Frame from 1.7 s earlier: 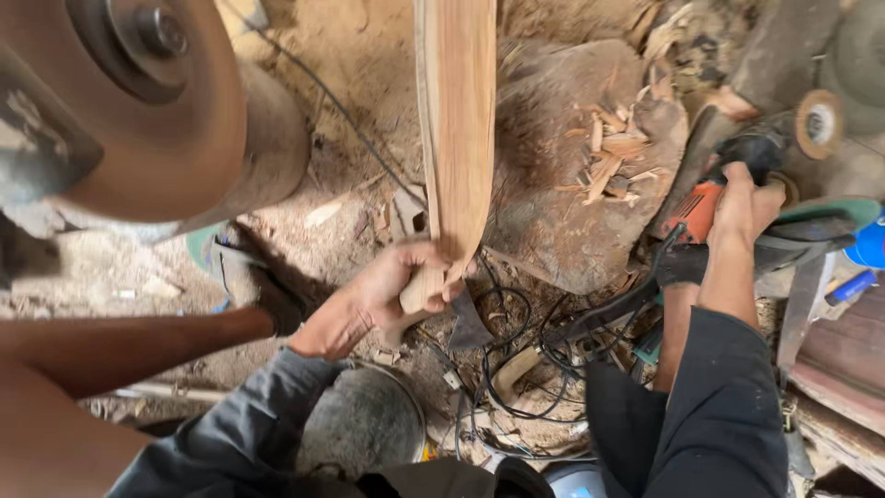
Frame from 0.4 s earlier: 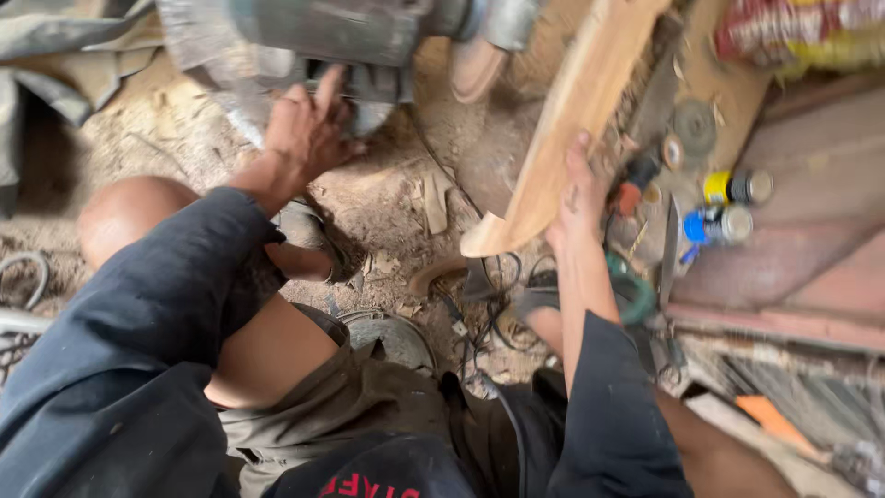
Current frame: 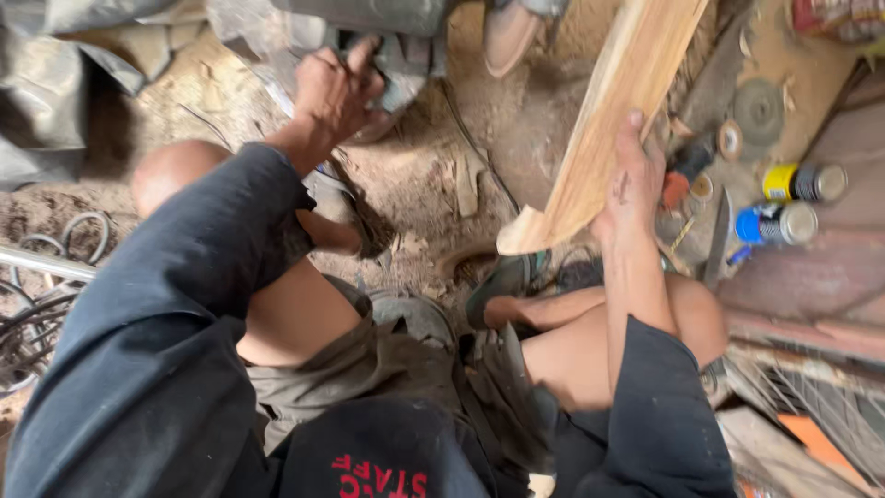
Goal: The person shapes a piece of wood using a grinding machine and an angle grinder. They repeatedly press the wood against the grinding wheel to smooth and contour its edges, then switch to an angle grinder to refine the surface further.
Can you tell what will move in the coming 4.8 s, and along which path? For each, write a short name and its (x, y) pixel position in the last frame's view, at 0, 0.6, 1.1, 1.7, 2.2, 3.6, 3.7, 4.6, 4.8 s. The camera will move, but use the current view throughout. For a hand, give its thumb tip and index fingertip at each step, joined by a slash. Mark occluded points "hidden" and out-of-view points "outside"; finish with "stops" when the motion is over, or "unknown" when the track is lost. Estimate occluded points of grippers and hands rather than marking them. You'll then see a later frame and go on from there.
carved wooden sheath piece: (619, 104) (565, 57) (544, 37) (532, 61) (523, 77) (529, 62) (529, 67) (522, 77) (521, 66)
left hand: (382, 116)/(366, 70) (504, 184)/(500, 176) (498, 130)/(499, 136) (492, 115)/(497, 121) (492, 113)/(497, 121) (496, 123)/(497, 129) (497, 127)/(499, 132) (492, 108)/(497, 114) (492, 106)/(496, 113)
right hand: (635, 110)/(606, 106) (566, 75)/(556, 66) (556, 25)/(540, 23) (536, 29)/(538, 25) (534, 23)/(525, 13) (540, 26)/(554, 38) (539, 32)/(558, 43) (530, 21)/(528, 5) (527, 14)/outside

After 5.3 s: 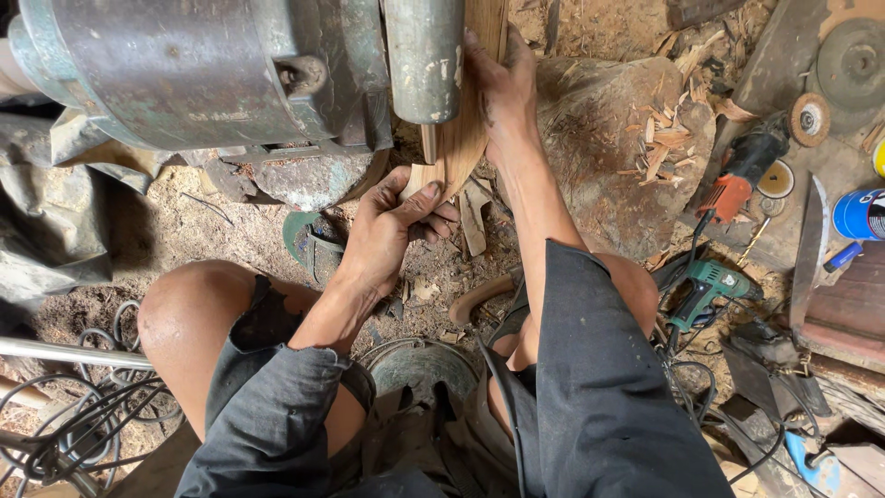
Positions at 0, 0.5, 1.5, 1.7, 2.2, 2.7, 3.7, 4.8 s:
carved wooden sheath piece: (473, 83) (472, 89) (471, 108) (472, 131) (468, 175) (470, 198) (609, 229) (564, 151)
left hand: (432, 182)/(444, 183) (432, 197)/(442, 199) (436, 283)/(443, 278) (441, 302)/(449, 298) (448, 343)/(455, 337) (461, 372)/(468, 366) (496, 396)/(491, 386) (495, 295)/(503, 289)
right hand: (473, 41)/(513, 30) (469, 58)/(501, 32) (457, 147)/(505, 126) (464, 167)/(499, 141) (466, 208)/(507, 176) (472, 247)/(507, 203) (621, 231)/(578, 225) (565, 141)/(559, 111)

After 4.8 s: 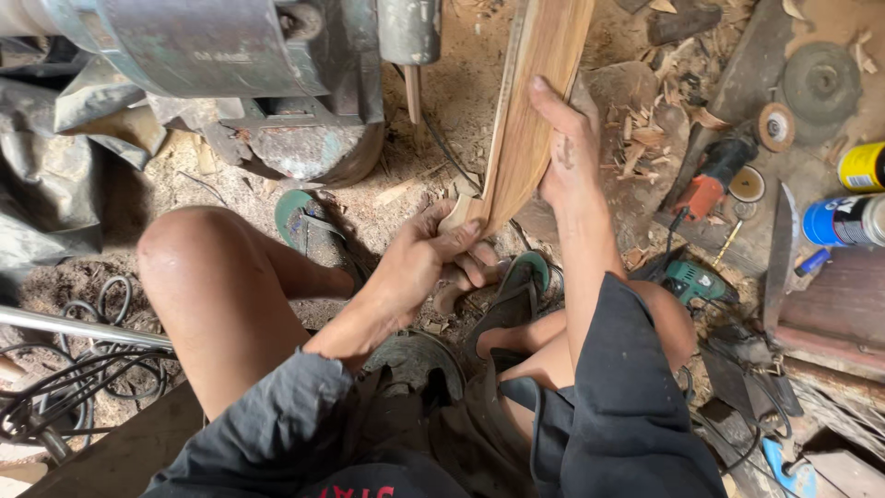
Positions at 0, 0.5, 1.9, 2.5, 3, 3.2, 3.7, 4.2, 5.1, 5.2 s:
carved wooden sheath piece: (534, 90) (469, 57) (471, 81) (465, 74) (459, 64) (454, 67) (458, 52) (457, 83) (454, 134) (453, 141)
left hand: (471, 221)/(479, 221) (419, 150)/(426, 158) (416, 131)/(423, 139) (414, 141)/(421, 151) (416, 161)/(422, 170) (415, 171)/(423, 182) (417, 196)/(425, 204) (422, 232)/(433, 239) (435, 297)/(445, 300) (437, 303)/(447, 307)
right hand: (536, 84)/(533, 65) (475, 27)/(528, 17) (474, 27)/(517, 8) (474, 31)/(508, 10) (460, 46)/(482, 17) (456, 51)/(501, 32) (447, 76)/(497, 56) (442, 111)/(484, 83) (450, 171)/(494, 144) (453, 181)/(483, 148)

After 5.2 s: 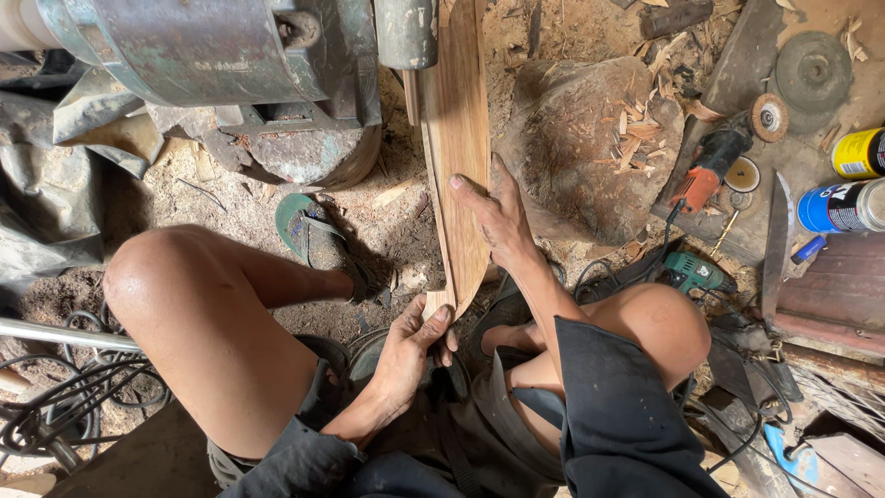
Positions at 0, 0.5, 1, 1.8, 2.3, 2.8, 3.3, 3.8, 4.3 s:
carved wooden sheath piece: (458, 149) (459, 178) (464, 174) (456, 99) (468, 77) (474, 75) (460, 84) (465, 94) (523, 121)
left hand: (444, 309)/(453, 312) (452, 341)/(460, 348) (452, 344)/(460, 351) (422, 217)/(431, 224) (423, 166)/(431, 174) (426, 148)/(432, 156) (422, 192)/(430, 200) (429, 240)/(437, 243) (451, 293)/(453, 298)
right hand: (458, 189)/(486, 155) (462, 219)/(501, 186) (462, 219)/(480, 182) (455, 86)/(499, 62) (468, 44)/(488, 6) (470, 31)/outside (460, 68)/(509, 45) (450, 115)/(497, 89) (524, 148)/(521, 129)

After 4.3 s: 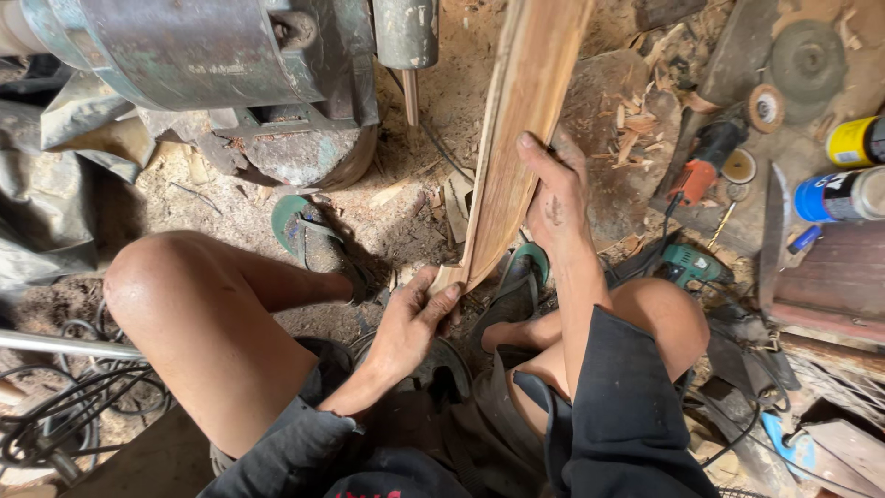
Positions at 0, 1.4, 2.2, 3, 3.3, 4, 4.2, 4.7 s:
carved wooden sheath piece: (523, 118) (600, 158) (573, 107) (531, 143) (550, 115) (545, 101) (512, 200) (448, 258)
left hand: (456, 290)/(458, 296) (483, 316)/(479, 287) (470, 283)/(462, 270) (469, 226)/(488, 228) (514, 238)/(523, 234) (499, 230)/(473, 178) (514, 259)/(509, 200) (429, 205)/(452, 197)
right hand: (525, 145)/(521, 126) (624, 128)/(560, 115) (576, 144)/(579, 133) (598, 135)/(651, 108) (556, 130)/(576, 87) (543, 127)/(588, 73) (542, 197)/(524, 166) (465, 207)/(477, 162)

